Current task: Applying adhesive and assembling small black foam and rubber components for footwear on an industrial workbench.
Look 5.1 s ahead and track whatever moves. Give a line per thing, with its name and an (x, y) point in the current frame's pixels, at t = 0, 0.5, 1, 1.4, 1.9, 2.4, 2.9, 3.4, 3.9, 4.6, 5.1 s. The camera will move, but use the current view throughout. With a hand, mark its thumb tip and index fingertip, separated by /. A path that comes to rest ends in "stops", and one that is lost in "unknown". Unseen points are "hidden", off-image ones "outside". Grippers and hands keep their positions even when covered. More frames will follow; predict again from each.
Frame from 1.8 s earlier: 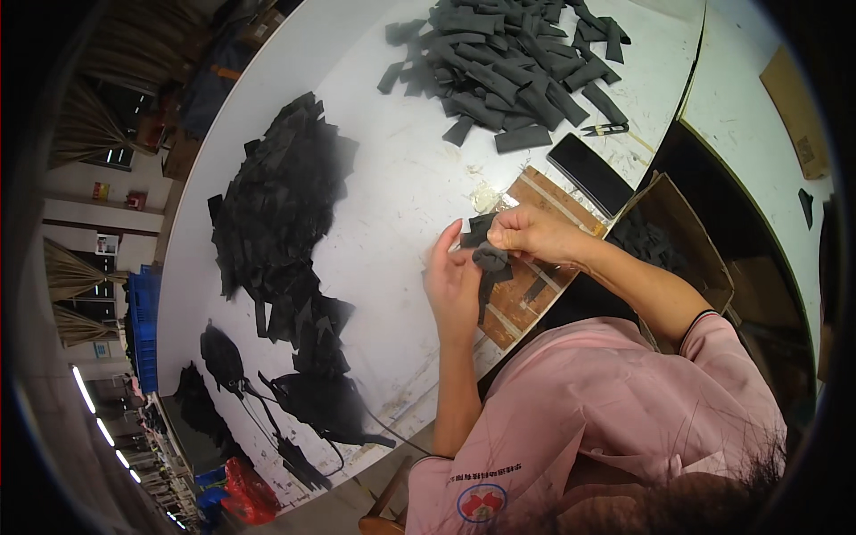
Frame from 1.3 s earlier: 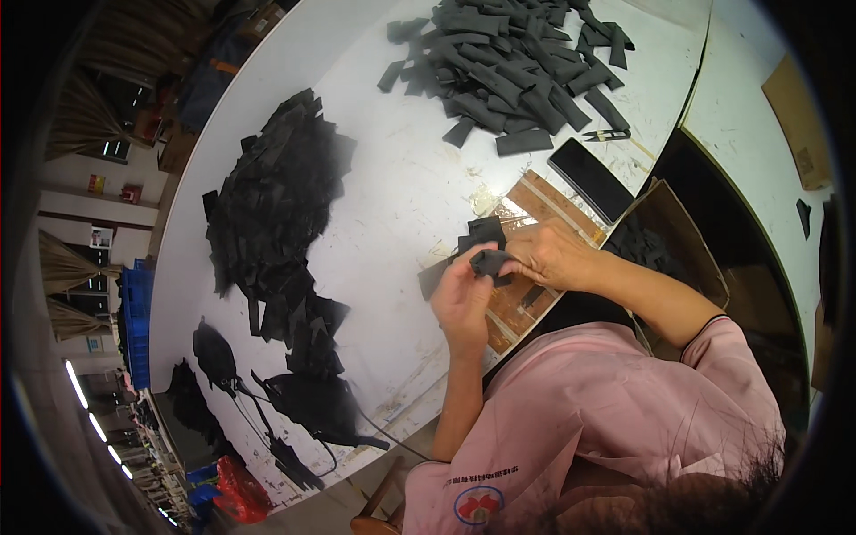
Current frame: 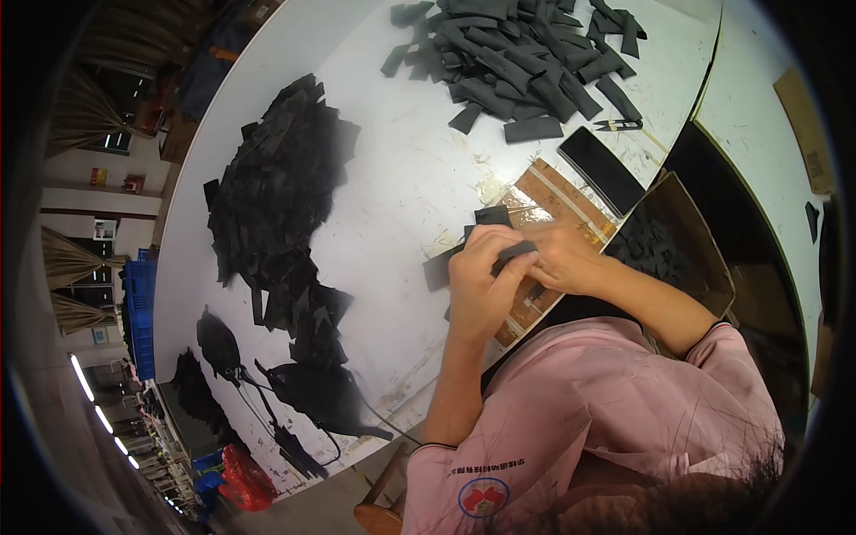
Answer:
black fabric sleeve: (514, 254) (485, 261) (495, 261) (471, 76) (496, 74) stops
black fabric sleeve: hidden hidden hidden (478, 238) (478, 285) (496, 282) (501, 284) (506, 297) (509, 270) (514, 275) (516, 273)
left hand: (527, 257)/(523, 243) (454, 274)/(461, 257) (485, 257)/(481, 247) (479, 243)/(467, 230) (455, 285)/(451, 278) (469, 295)/(466, 287) (481, 294)/(485, 294) (496, 299)/(495, 293) (507, 274)/(500, 271) (512, 279)/(510, 274) (515, 279)/(513, 275)
right hand: (514, 268)/(526, 259) (508, 273)/(528, 259) (526, 269)/(532, 253) (491, 136)/(503, 136) (497, 307)/(502, 292) (509, 293)/(517, 286) (529, 296)/(531, 292) (507, 317)/(510, 293) (523, 274)/(519, 267) stops

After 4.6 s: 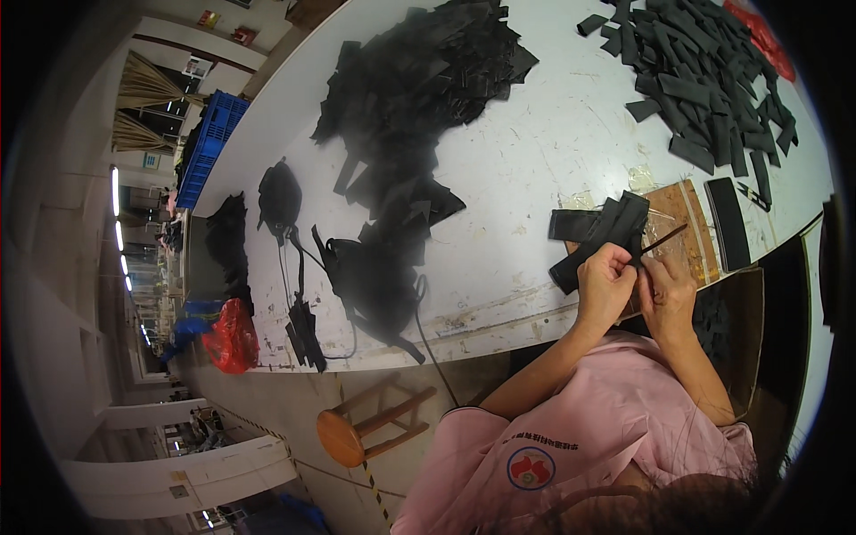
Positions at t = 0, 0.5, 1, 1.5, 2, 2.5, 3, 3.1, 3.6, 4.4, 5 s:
black fabric sleeve: (635, 263) (638, 262) (641, 276) (653, 299) (654, 264) (629, 224) (647, 242) (648, 237) (645, 241) (632, 235) (684, 122)
left hand: (628, 267)/(628, 261) (634, 267)/(634, 263) (636, 282)/(632, 262) (645, 305)/(651, 274) (655, 246)/(653, 224) (617, 206)/(635, 194) (650, 232)/(655, 216) (652, 235)/(655, 224) (671, 249)/(669, 236) (628, 226)/(633, 218) (584, 205)/(579, 184)
right hand: (645, 275)/(648, 262) (642, 270)/(643, 265) (646, 277)/(649, 280) (660, 261)/(657, 276) (687, 239)/(684, 244) (654, 206)/(655, 232) (666, 223)/(667, 235) (664, 240)/(678, 235) (648, 252)/(658, 249) (643, 257)/(667, 255) (685, 169)/(676, 193)

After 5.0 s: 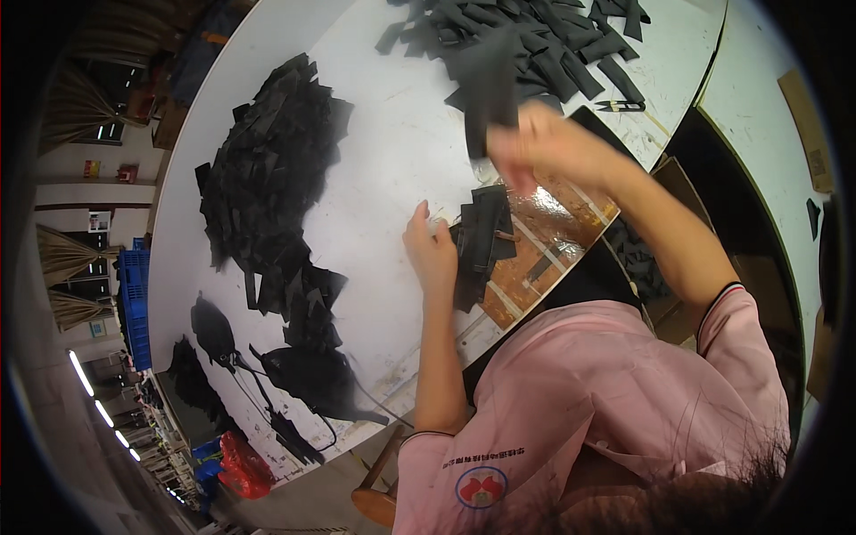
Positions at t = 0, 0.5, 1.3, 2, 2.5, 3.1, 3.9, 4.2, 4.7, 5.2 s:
black fabric sleeve: (490, 96) (529, 90) stops
black fabric sleeve: hidden (451, 243) (503, 309) (485, 306) (450, 259) (467, 270) (515, 287) (507, 275) (510, 306) (502, 231)
left hand: (445, 224)/(431, 208) (437, 238)/(432, 236) (446, 297)/(459, 281) (484, 306)/(479, 304) (476, 282)/(467, 275) (472, 275)/(459, 266) (503, 299)/(494, 282) (493, 284)/(492, 274) (486, 290)/(486, 258) (483, 227)/(488, 204)
right hand: (492, 159)/(508, 177) (526, 269)/(541, 286) (502, 295)/(503, 289) (493, 320)/(494, 294) (493, 273)/(488, 266) (487, 269)/(483, 261) (507, 269)/(516, 276) (516, 270)/(521, 277) (521, 273)/(523, 279) (493, 197)/(507, 218)

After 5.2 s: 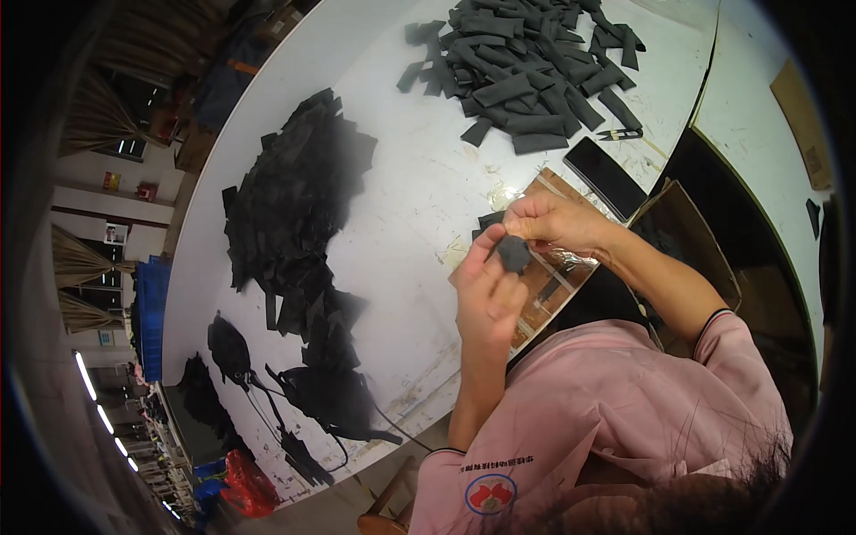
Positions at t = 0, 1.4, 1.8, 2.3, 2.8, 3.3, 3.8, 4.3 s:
black fabric sleeve: (512, 253) (502, 255) (509, 251) (511, 253) (511, 252) (517, 257) (494, 261) (502, 272)
left hand: (495, 249)/(499, 229) (493, 250)/(490, 250) (497, 256)/(493, 253) (523, 256)/(518, 241) (519, 250)/(524, 243) (532, 254)/(532, 248) (451, 266)/(460, 256) (489, 258)/(483, 255)
right hand: (503, 222)/(517, 241) (522, 265)/(537, 252) (515, 268)/(533, 255) (518, 268)/(528, 249) (517, 270)/(526, 256) (521, 269)/(526, 257) (516, 277)/(539, 254) (516, 277)/(540, 262)

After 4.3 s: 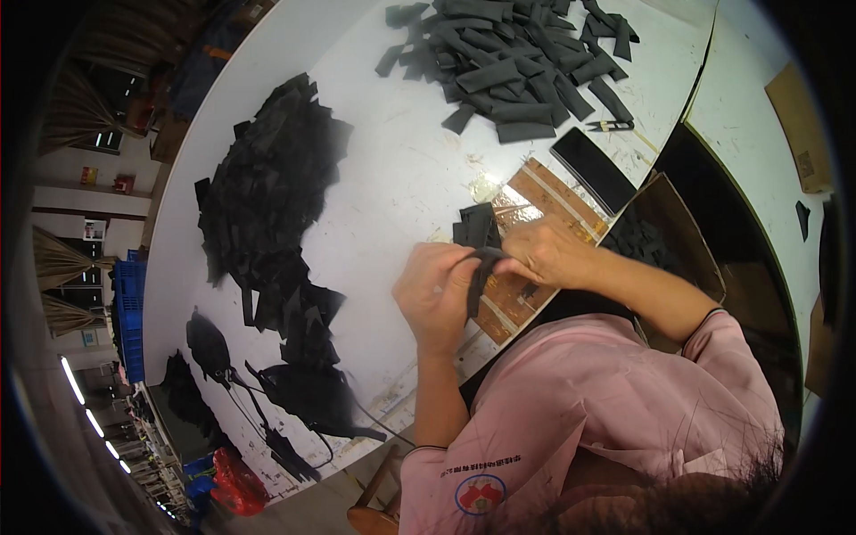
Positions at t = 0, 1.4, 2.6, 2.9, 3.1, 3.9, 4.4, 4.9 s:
black fabric sleeve: (483, 269) (469, 115) stops
black fabric sleeve: hidden (454, 304) (463, 307) (464, 308) (468, 307) (463, 311) (496, 336) (498, 286)
left hand: (469, 257)/(463, 254) (455, 312)/(443, 312) (467, 308)/(467, 321) (465, 310)/(464, 318) (463, 308)/(465, 308) (470, 327)/(459, 313) (482, 346)/(478, 319) (478, 288)/(473, 266)
right hand: (498, 275)/(522, 258) (465, 308)/(467, 290) (498, 307)/(489, 295) (498, 302)/(490, 291) (499, 309)/(491, 296) (479, 313)/(481, 308) (491, 298)/(496, 313) (500, 256)/(510, 257)

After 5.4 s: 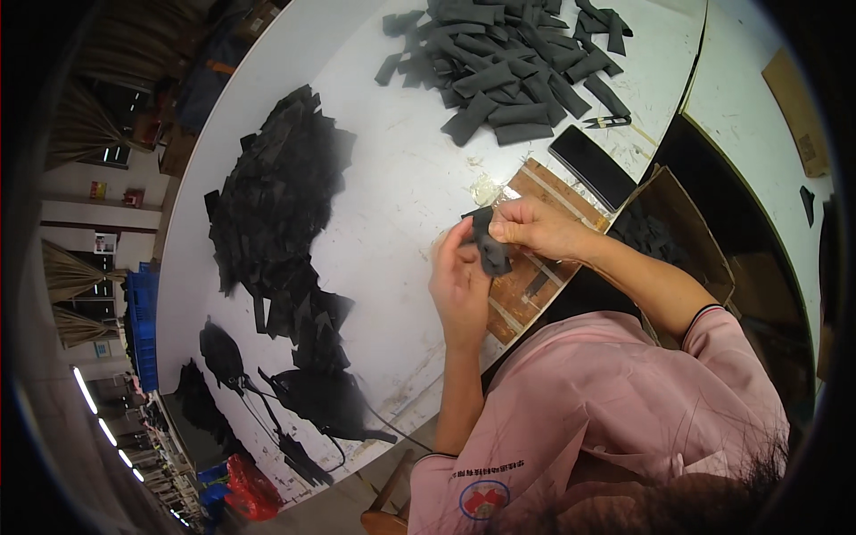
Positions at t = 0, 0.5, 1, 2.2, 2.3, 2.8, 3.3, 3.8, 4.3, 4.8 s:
black fabric sleeve: (492, 253) (489, 257) (492, 252) (482, 254) (473, 260) (485, 263) (401, 128) stops
black fabric sleeve: hidden hidden hidden hidden hidden hidden (475, 237) (441, 220) (487, 284) (499, 286)
left hand: (479, 252)/(475, 231) (474, 267)/(470, 258) (510, 246)/(496, 238) (459, 265)/(457, 254) (439, 277)/(437, 265) (457, 258)/(454, 249) (477, 243)/(465, 244) (428, 234)/(427, 237) (479, 310)/(482, 300) (484, 300)/(487, 303)
right hand: (489, 228)/(502, 245) (505, 269)/(521, 249) (508, 258)/(522, 252) (504, 258)/(520, 247) (502, 262)/(520, 249) (500, 269)/(524, 255) (524, 258)/(535, 258) (516, 308)/(531, 305) (488, 290)/(495, 295) (515, 295)/(517, 286)

